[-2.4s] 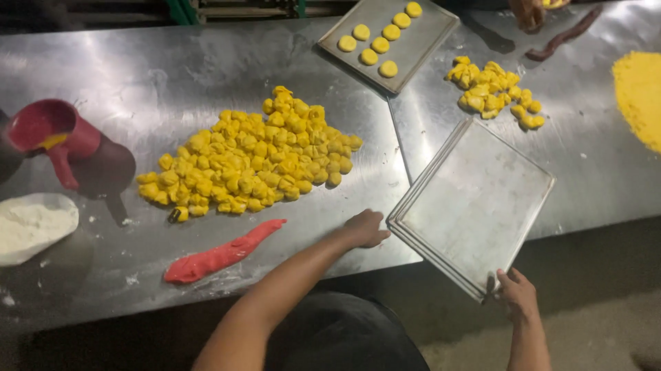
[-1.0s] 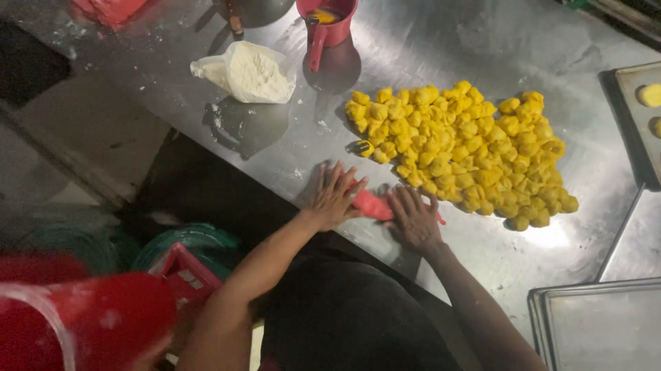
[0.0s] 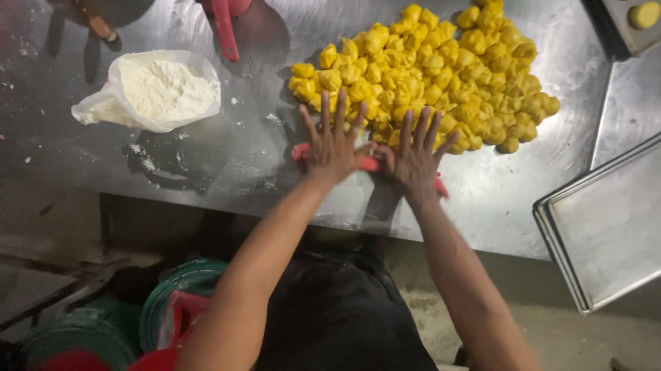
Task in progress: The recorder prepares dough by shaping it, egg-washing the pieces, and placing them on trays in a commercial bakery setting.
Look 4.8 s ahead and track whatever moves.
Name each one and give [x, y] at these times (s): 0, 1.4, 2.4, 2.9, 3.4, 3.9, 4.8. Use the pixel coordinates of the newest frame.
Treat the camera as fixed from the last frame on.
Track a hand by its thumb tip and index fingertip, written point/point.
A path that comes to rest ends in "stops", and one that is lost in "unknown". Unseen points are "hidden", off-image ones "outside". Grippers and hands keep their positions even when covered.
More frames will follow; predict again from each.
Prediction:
long red dough rope: [369, 163] [452, 180] [506, 129] [506, 129] [506, 129] [450, 148] [376, 154]
yellow dough piece: hidden hidden hidden [525, 45] outside [382, 189] [425, 142]
left hand: [375, 150]/[363, 109] [419, 196]/[414, 168] [481, 84]/[481, 74] [525, 66]/[524, 64] [577, 9]/[562, 1] [388, 195]/[379, 180] [428, 143]/[424, 136]
right hand: [378, 151]/[408, 117] [459, 193]/[461, 175] [506, 191]/[511, 179] [532, 248]/[536, 243] [511, 196]/[513, 183] [485, 141]/[486, 129] [531, 172]/[526, 156]

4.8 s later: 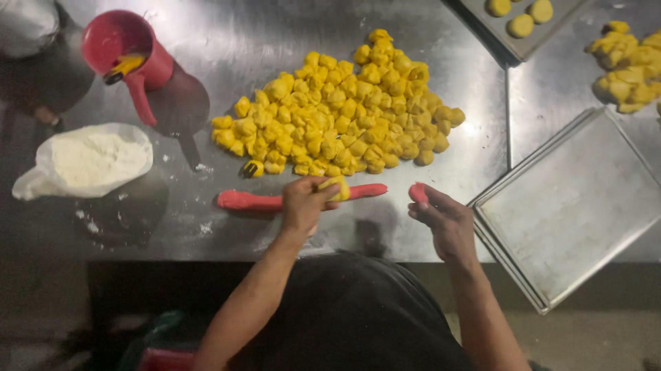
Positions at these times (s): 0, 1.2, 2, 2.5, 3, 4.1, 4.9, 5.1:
yellow dough piece: [337, 188] [409, 202] [415, 211] [408, 210] [403, 206] [408, 222] [434, 179] [412, 211]
left hand: [338, 188]/[336, 182] [409, 203]/[396, 199] [390, 212]/[390, 202] [414, 207]/[412, 196] [406, 204]/[404, 193] [397, 224]/[407, 212] [306, 254]/[297, 245] [273, 260]/[264, 256]
right hand: [422, 202]/[420, 187] [429, 210]/[426, 204] [411, 175]/[426, 153] [424, 212]/[422, 198] [416, 205]/[419, 195] [415, 232]/[413, 214] [420, 187]/[460, 168] [396, 208]/[432, 185]

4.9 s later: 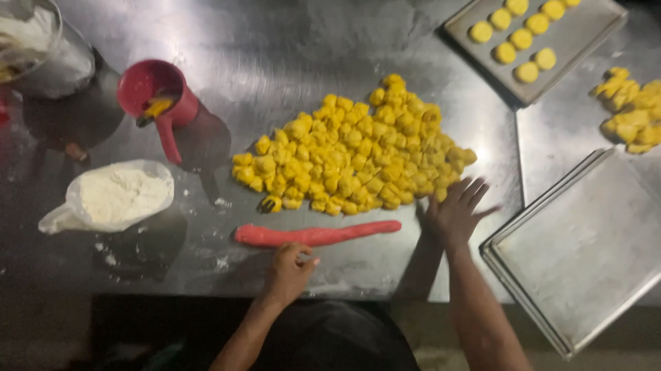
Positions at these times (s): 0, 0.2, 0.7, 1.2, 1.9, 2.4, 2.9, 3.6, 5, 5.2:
long red dough rope: [315, 236] [315, 236] [315, 236] [315, 236] [315, 236] [315, 236] [276, 226] [247, 220] stops
yellow dough piece: [441, 195] [413, 225] [474, 232] [632, 164] [532, 145] stops
yellow dough piece: hidden hidden hidden hidden hidden [342, 144] [265, 246] [297, 226] [372, 200] [360, 202]
small red dough bit: hidden hidden hidden hidden hidden hidden hidden [379, 214] [376, 196] [365, 197]
left hand: [318, 261]/[310, 252] [287, 265]/[280, 260] [313, 228]/[309, 224] [334, 242]/[330, 240] [329, 174]/[321, 168] [346, 153]/[339, 149] [261, 247]/[256, 234] [300, 226]/[300, 221] [375, 208]/[377, 207] [358, 214]/[364, 200]
right hand: [427, 201]/[466, 185] [404, 220]/[439, 200] [472, 231]/[463, 219] [578, 175]/[586, 172] [564, 182]/[576, 172] [472, 240]/[476, 233] [346, 216]/[342, 205] [380, 224]/[378, 207] [380, 205]/[380, 199] [375, 201]/[371, 196]

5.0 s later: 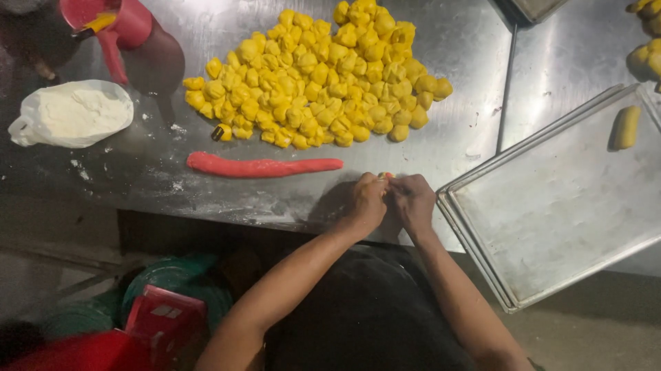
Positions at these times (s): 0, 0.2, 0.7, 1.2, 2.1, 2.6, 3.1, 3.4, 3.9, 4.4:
yellow dough piece: [383, 179] [362, 179] [351, 201] [342, 199] [354, 194] [345, 204] [361, 182] [343, 219] [471, 226] outside
small red dough bit: [388, 176] [375, 175] [372, 186] [369, 196] hidden hidden hidden hidden hidden hidden
left hand: [385, 188]/[386, 188] [363, 191]/[372, 177] [352, 198]/[353, 190] [368, 200]/[369, 193] [365, 199]/[374, 190] [349, 208]/[346, 196] [258, 215]/[256, 212] [260, 212]/[260, 211] [279, 212]/[281, 210] [281, 219]/[280, 218]
right hand: [390, 187]/[391, 179] [385, 181]/[383, 175] [371, 165]/[393, 138] [377, 201]/[377, 192] [381, 206]/[378, 196] [363, 235]/[379, 210] [372, 180]/[418, 161] [370, 232]/[379, 216] [488, 234]/[485, 216] [645, 208]/[656, 208]

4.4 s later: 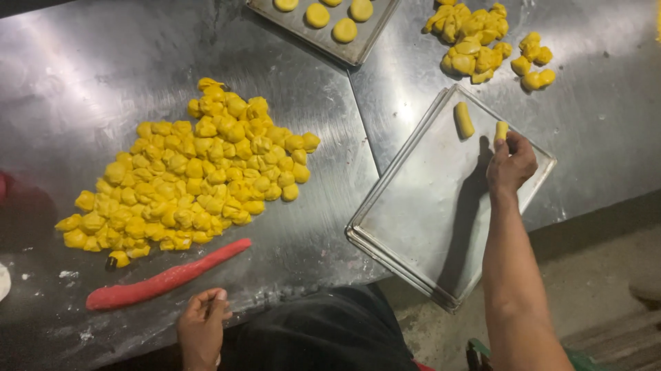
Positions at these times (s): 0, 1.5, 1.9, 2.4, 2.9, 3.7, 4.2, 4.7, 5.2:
long red dough rope: [170, 279] [170, 279] [98, 292] [125, 278] stops
yellow dough piece: [501, 135] hidden hidden [392, 161] stops
yellow dough piece: hidden [104, 320] outside [74, 339] [243, 253] [200, 247] [220, 260] [217, 253] [227, 252]
small red dough bit: hidden hidden hidden [252, 237] [305, 217] [293, 219] [286, 220] [281, 235] hidden
left hand: [222, 293]/[222, 292] [189, 276]/[185, 259] [129, 339]/[129, 327] [200, 265]/[197, 254] [304, 217]/[302, 210] [265, 231]/[265, 218] [290, 228]/[286, 216] [279, 229]/[273, 219] [289, 237]/[287, 223]
right hand: [499, 140]/[506, 137] [264, 230]/[253, 220] [210, 248]/[199, 243] [254, 246]/[254, 228] [306, 219]/[311, 215] [264, 191]/[271, 172] [295, 219]/[291, 204] [295, 221]/[292, 211] [298, 232]/[290, 222]

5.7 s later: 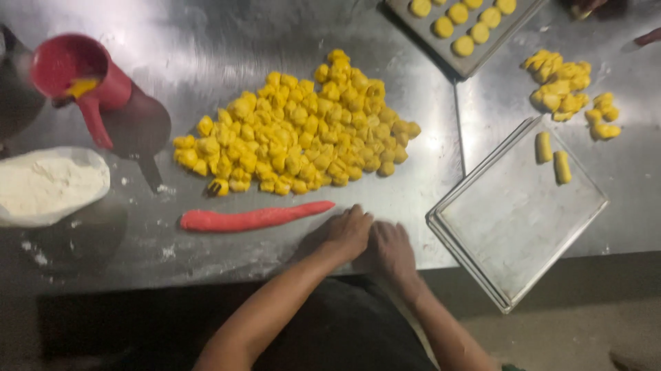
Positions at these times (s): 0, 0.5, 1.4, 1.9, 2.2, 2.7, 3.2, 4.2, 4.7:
yellow dough piece: [372, 229] [411, 225] [495, 217] [546, 194] [575, 195] [600, 177] stops
yellow dough piece: hidden hidden hidden hidden hidden [425, 143] [381, 229] [287, 230] [397, 200]
small red dough bit: hidden hidden hidden hidden hidden hidden hidden [383, 192] [400, 196]
left hand: [363, 237]/[366, 223] [246, 269]/[237, 263] [287, 254]/[283, 250] [283, 313]/[273, 310] [318, 286]/[310, 284] [360, 254]/[350, 252] [376, 221]/[382, 217] [284, 223]/[284, 222] [397, 197]/[398, 187]
right hand: [374, 250]/[375, 225] [350, 191]/[390, 172] [497, 221]/[478, 209] [535, 201]/[541, 198] [547, 192]/[560, 188] [429, 149]/[430, 142] [393, 222]/[387, 216] [384, 201]/[380, 188] [406, 197]/[398, 187]

